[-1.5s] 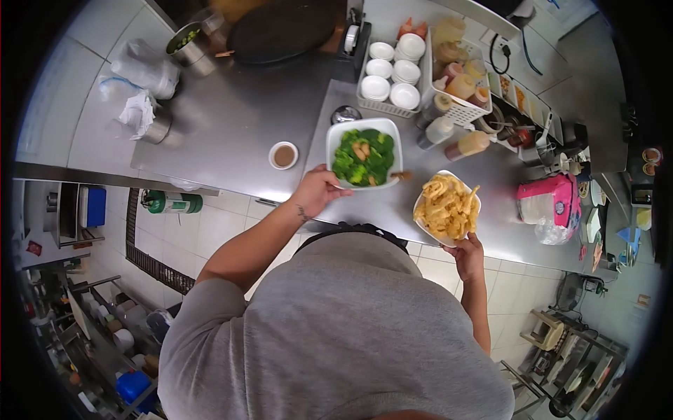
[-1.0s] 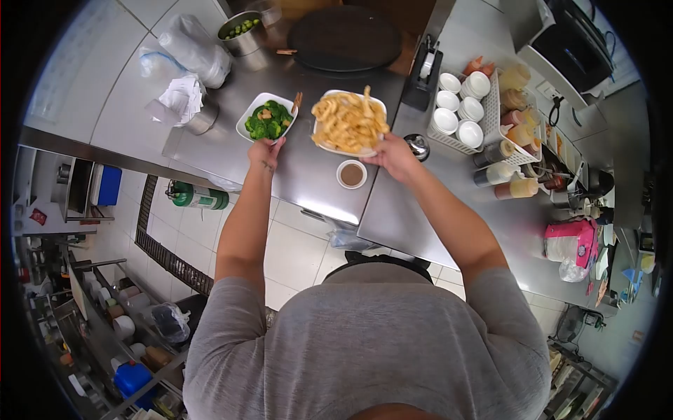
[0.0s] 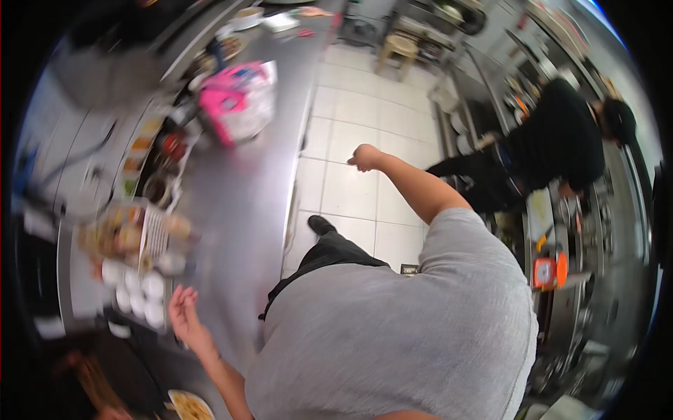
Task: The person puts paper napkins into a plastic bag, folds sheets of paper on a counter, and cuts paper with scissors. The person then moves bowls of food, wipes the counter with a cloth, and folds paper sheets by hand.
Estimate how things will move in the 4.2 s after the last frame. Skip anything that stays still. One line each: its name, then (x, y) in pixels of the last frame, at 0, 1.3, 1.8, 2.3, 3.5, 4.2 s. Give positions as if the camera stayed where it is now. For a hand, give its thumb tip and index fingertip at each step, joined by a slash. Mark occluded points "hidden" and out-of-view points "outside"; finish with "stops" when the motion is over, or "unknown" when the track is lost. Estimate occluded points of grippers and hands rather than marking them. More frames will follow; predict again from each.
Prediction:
white bowl of fried rice: hidden hidden (513, 83) (513, 83) (485, 55) (441, 49)
left hand: (188, 298)/(181, 287) (336, 75)/(336, 77) (429, 74)/(428, 77) (499, 67)/(499, 69) (483, 55)/(484, 61) (448, 60)/(444, 65)
right hand: (350, 166)/(360, 171) (422, 136)/(424, 140) (470, 114)/(469, 117) (465, 120)/(462, 124) (454, 65)/(453, 69) (447, 41)/(449, 46)

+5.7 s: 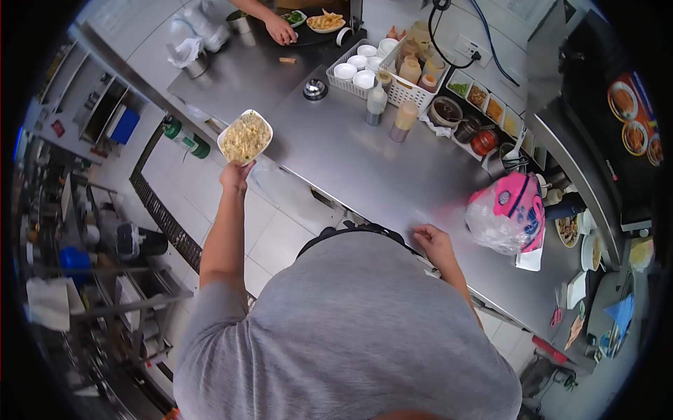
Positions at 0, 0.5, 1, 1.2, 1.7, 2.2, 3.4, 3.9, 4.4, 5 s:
white bowl of fried rice: (245, 139) (250, 88) (253, 83) stops
peach and green cloth: (575, 329) (575, 329) (575, 329) (575, 329) (575, 329) (579, 325) (579, 298) (580, 260) (558, 375) (586, 311)
stack of white paper napkins: (576, 289) (576, 289) (576, 289) (576, 289) (576, 289) (576, 289) (549, 289) (552, 294) (572, 269) (572, 267)
left hand: (238, 162)/(241, 159) (246, 104)/(250, 100) (358, 161)/(354, 164) (407, 192)/(400, 202) (518, 292)/(519, 292) (563, 294)/(564, 288) (553, 294)/(549, 280) (557, 300)/(552, 284) (575, 275)/(570, 264) (554, 318)/(560, 309)
right hand: (416, 236)/(416, 230) (409, 256)/(413, 255) (407, 330)/(409, 331) (444, 313)/(445, 313) (482, 369)/(480, 373) (572, 336)/(570, 336) (576, 296)/(579, 288) (573, 262)/(581, 252) (564, 369)/(563, 370) (578, 307)/(583, 302)

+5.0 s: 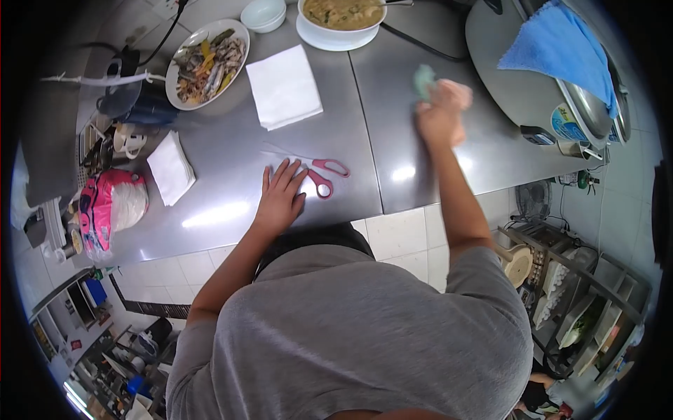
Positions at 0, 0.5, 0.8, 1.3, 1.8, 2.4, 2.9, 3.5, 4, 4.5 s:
peach and green cloth: (444, 101) (414, 171) (422, 132) stops
pink-handled scissors: (312, 168) (312, 168) (293, 178) (371, 132) stops
white paper napkin: hidden hidden hidden hidden hidden (247, 103) (193, 201) (205, 203) (211, 209) (233, 185)
left hand: (302, 196)/(305, 170) (192, 188)/(178, 169) (182, 198)/(173, 179) (179, 186)/(166, 170) (182, 203)/(174, 187) (190, 204)/(182, 186) (174, 201)/(169, 183) (167, 204)/(202, 184) (198, 198)/(201, 193) (199, 174)/(201, 159)
right hand: (423, 104)/(431, 89) (414, 169)/(414, 154) (306, 205)/(300, 185) (282, 134)/(282, 116) (270, 117)/(270, 116) (254, 125)/(253, 120) (200, 178)/(202, 176) (192, 199)/(192, 200) (197, 205)/(198, 192) (264, 142)/(260, 133)

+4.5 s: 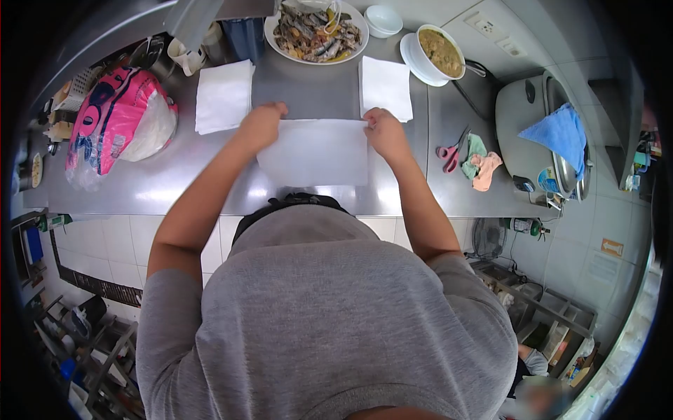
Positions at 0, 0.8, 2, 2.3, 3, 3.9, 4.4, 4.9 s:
white paper napkin: (313, 152) (308, 173) stops
white paper napkin: hidden (351, 119) (293, 131) (309, 109) (302, 141) (320, 122) (321, 127) (317, 131)
left hand: (277, 126)/(285, 113) (348, 139)/(340, 112) (275, 121)/(279, 122) (300, 140)/(303, 114) (293, 130)/(296, 134) (313, 143)/(315, 129) (313, 145)/(318, 132) (275, 121)/(275, 119)
right hand: (372, 126)/(370, 116) (355, 109)/(350, 112) (357, 102)/(355, 96) (298, 132)/(305, 129) (310, 135)/(316, 132) (316, 142)/(318, 142) (321, 140)/(321, 139) (356, 132)/(362, 117)

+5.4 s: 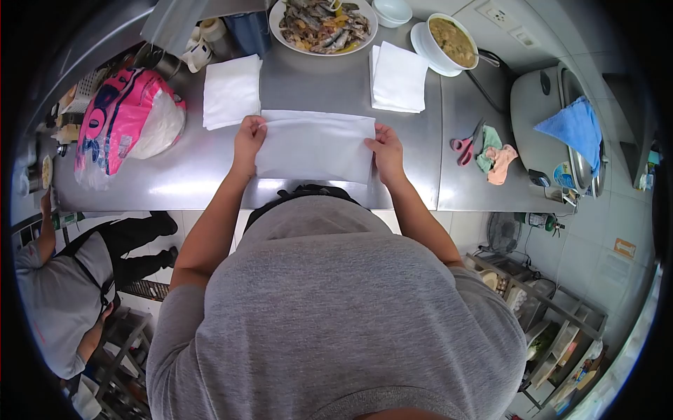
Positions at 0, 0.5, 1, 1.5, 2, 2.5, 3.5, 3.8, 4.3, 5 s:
white paper napkin: (316, 148) (319, 144) (326, 149) (327, 150) (326, 157) (326, 157) (326, 157) (326, 157) (326, 157) hidden
white paper napkin: hidden hidden hidden hidden (405, 77) (330, 114) (328, 105) (342, 105) (345, 107) (328, 143)
left hand: (265, 128)/(267, 123) (269, 126)/(276, 116) (276, 133)/(281, 126) (276, 137)/(281, 128) (281, 138)/(277, 121) (335, 128)/(331, 98) (320, 113)/(319, 112) (327, 128)/(331, 123) (329, 130)/(333, 129) (272, 119)/(282, 123)
right hand: (367, 139)/(373, 127) (369, 141)/(369, 131) (373, 143)/(371, 137) (377, 140)/(374, 134) (389, 102)/(388, 95) (342, 97)/(336, 104) (332, 142)/(336, 136) (335, 140)/(339, 135) (335, 141)/(339, 138) (379, 130)/(382, 125)

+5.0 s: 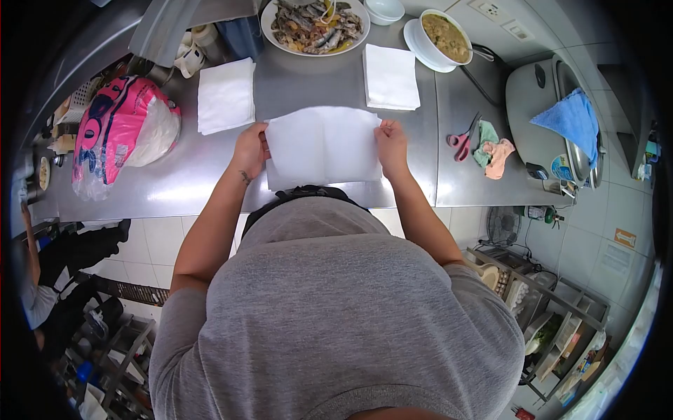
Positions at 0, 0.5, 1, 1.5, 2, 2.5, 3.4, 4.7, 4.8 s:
white paper napkin: hidden hidden hidden (391, 75) (389, 76) (323, 107) (337, 132) (319, 144) (321, 144)
left hand: (267, 122)/(277, 126) (276, 135)/(267, 125) (303, 154)/(302, 122) (322, 152)/(320, 121) (326, 148)/(328, 123) (304, 100)/(334, 108) (317, 116)/(332, 120) (270, 125)/(272, 132) (263, 124)/(271, 131)
right hand: (374, 129)/(378, 124) (372, 138)/(381, 125) (380, 106)/(382, 96) (371, 98)/(374, 94) (375, 96)/(375, 94) (325, 139)/(329, 124) (365, 113)/(357, 120) (350, 143)/(352, 123) (345, 148)/(346, 130)

